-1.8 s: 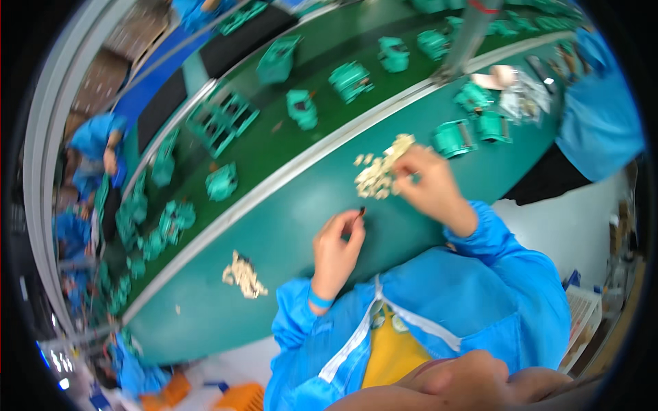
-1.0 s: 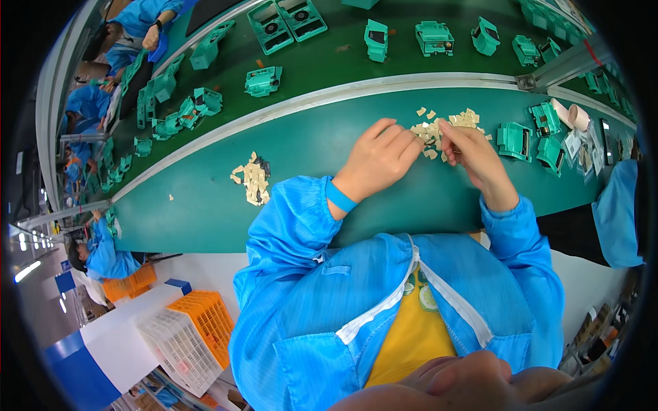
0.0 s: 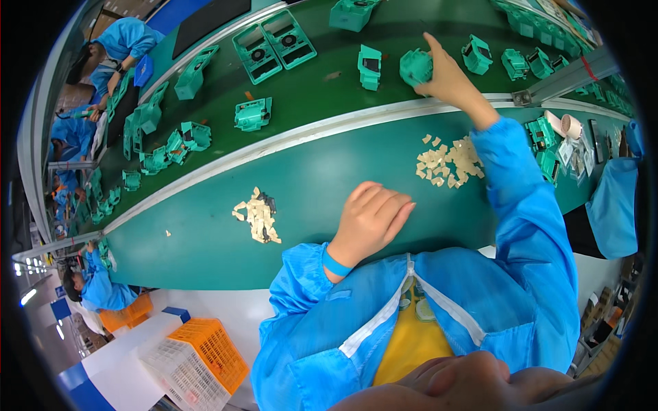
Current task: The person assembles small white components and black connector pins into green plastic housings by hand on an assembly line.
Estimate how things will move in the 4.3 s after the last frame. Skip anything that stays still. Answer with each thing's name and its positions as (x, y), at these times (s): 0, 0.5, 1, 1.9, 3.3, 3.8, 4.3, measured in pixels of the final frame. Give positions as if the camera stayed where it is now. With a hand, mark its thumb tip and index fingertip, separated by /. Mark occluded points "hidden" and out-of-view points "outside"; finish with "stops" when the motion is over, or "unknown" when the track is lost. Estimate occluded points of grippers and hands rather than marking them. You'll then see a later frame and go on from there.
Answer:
green plastic housing: (415, 68) (411, 191) (412, 192) (414, 187) (417, 184) stops
small black connector strip: (430, 148) (421, 133) (430, 209) (434, 195) stops
left hand: (409, 206)/(406, 201) (397, 206)/(406, 180) (417, 212)/(419, 176) (418, 205)/(414, 172) (420, 202)/(415, 170) (422, 199)/(415, 169) (427, 207)/(417, 166)
right hand: (420, 87)/(425, 34) (449, 186)/(432, 146) (435, 204)/(442, 203) (433, 196)/(440, 195) (435, 196)/(445, 192) (436, 191)/(440, 195) (439, 192)/(442, 193)

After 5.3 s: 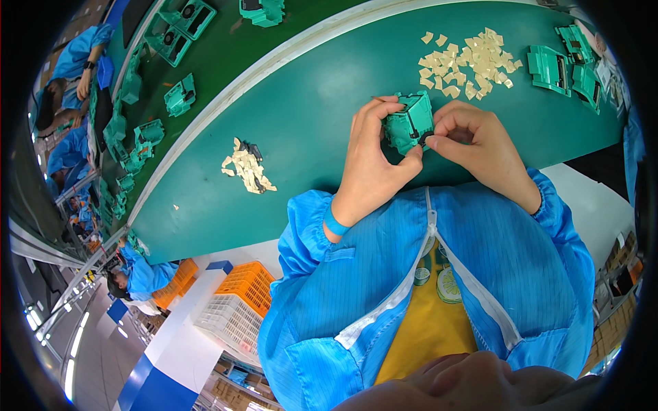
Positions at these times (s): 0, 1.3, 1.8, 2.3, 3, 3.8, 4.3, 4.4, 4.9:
green plastic housing: (409, 121) outside outside stops
small black connector strip: hidden hidden hidden hidden hidden (461, 91) (453, 76) (452, 76) (467, 73)
left hand: (409, 147)/(399, 106) (412, 129)/(404, 113) (253, 138)/(247, 143) (247, 158)/(244, 148) (267, 122)/(266, 125) (448, 88)/(445, 78) (453, 85)/(454, 77) (451, 84)/(452, 77) (462, 61)/(458, 59)
right hand: (432, 140)/(438, 141) outside (417, 80)/(414, 70) (411, 109)/(410, 105) (420, 112)/(418, 110) (470, 88)/(463, 86) (457, 86)/(452, 80) (458, 86)/(453, 79) (505, 67)/(496, 55)

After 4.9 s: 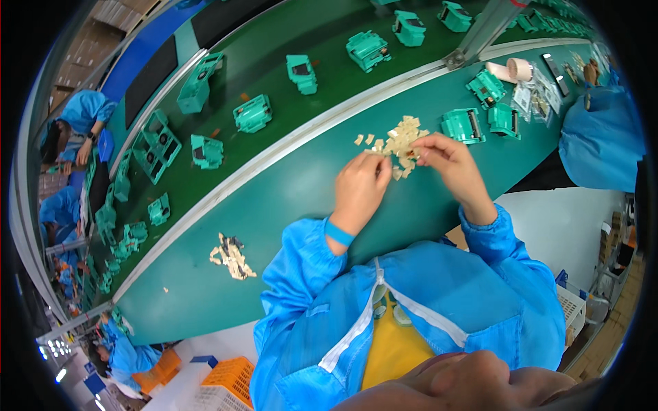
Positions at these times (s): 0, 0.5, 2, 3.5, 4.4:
green plastic housing: (367, 49) (367, 49) (367, 49) (351, 195) (353, 196)
small black connector strip: (385, 175) (398, 168) hidden (379, 198) (383, 189)
left hand: (382, 163)/(380, 161) (394, 177)/(393, 168) (374, 174)/(375, 170) (369, 214)/(353, 179) (366, 208)/(351, 181)
right hand: (420, 155)/(411, 147) (405, 168)/(404, 158) (381, 149)/(392, 159) (385, 193)/(388, 194) (381, 195)/(386, 189)

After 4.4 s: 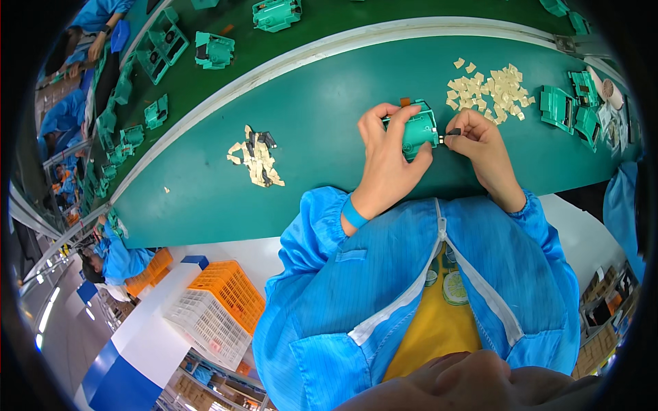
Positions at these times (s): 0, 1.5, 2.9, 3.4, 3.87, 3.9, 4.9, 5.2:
green plastic housing: (415, 129) (422, 125) (436, 133) (436, 130) (438, 129) (440, 129) outside outside
small black connector strip: (450, 134) (446, 133) (439, 148) (436, 149) (433, 147) (435, 147) hidden hidden
left hand: (422, 147)/(415, 110) (428, 143)/(418, 109) (422, 157)/(417, 119) (420, 154)/(415, 116) (422, 152)/(416, 114) (423, 152)/(417, 113) (283, 134)/(278, 129) (308, 135)/(296, 122)
right hand: (446, 139)/(455, 136) (456, 135)/(467, 132) (443, 153)/(451, 155) (442, 150)/(449, 154) (440, 138)/(452, 129) (440, 137)/(452, 128) (429, 18)/(427, 1) (453, 100)/(448, 90)

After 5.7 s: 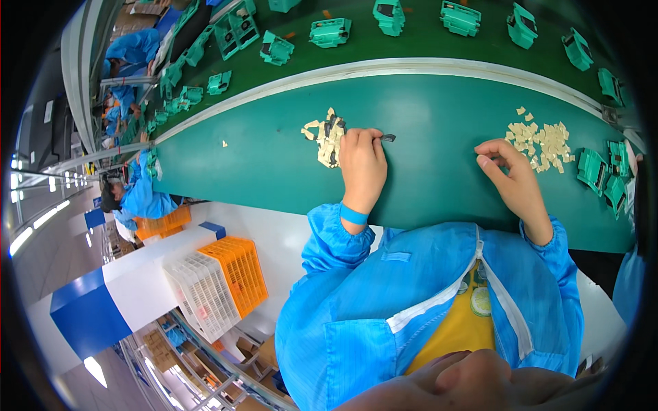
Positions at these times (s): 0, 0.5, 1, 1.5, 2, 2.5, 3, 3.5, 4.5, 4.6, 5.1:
small black connector strip: (387, 138) (403, 134) (502, 155) (513, 151) (514, 146) (525, 150) (529, 153) (549, 153) (544, 159) (542, 159) (533, 141)
left hand: (380, 143)/(376, 136) (403, 138)/(399, 132) (495, 157)/(500, 145) (505, 154)/(511, 134) (506, 145)/(508, 136) (518, 156)/(523, 151) (523, 158)/(526, 153) (521, 143)/(521, 140) (536, 163)/(540, 151) (535, 163)/(537, 154) (527, 148)/(528, 141)
right hand: (482, 160)/(480, 152) (474, 168)/(472, 164) (509, 156)/(501, 169) (516, 159)/(511, 159) (519, 156)/(514, 148) (527, 159)/(527, 155) (530, 162)/(530, 159) (552, 159)/(551, 157) (549, 160)/(549, 156) (547, 161)/(548, 158) (544, 151)/(546, 142)

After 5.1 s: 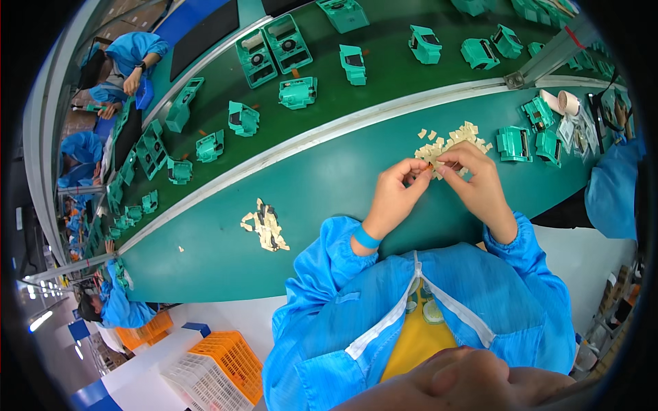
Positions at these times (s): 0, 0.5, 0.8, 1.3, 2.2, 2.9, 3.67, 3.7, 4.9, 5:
small black connector strip: (430, 166) (427, 172) (428, 172) (435, 177) (440, 172) (447, 177) (440, 179) (440, 179) (439, 163) (440, 164)
left hand: (428, 175)/(428, 167) (424, 181)/(424, 173) (424, 184)/(425, 174) (430, 186)/(431, 179) (436, 183)/(437, 177) (443, 184)/(445, 179) (435, 184)/(435, 180) (435, 184)/(435, 179) (429, 171)/(438, 163) (430, 172)/(439, 165)
right hand: (443, 171)/(442, 161) (435, 177)/(434, 172) (437, 179)/(436, 172) (444, 181)/(441, 175) (450, 179)/(446, 173) (457, 182)/(457, 178) (452, 184)/(451, 180) (451, 183)/(450, 180) (457, 148)/(454, 156) (445, 155)/(445, 173)

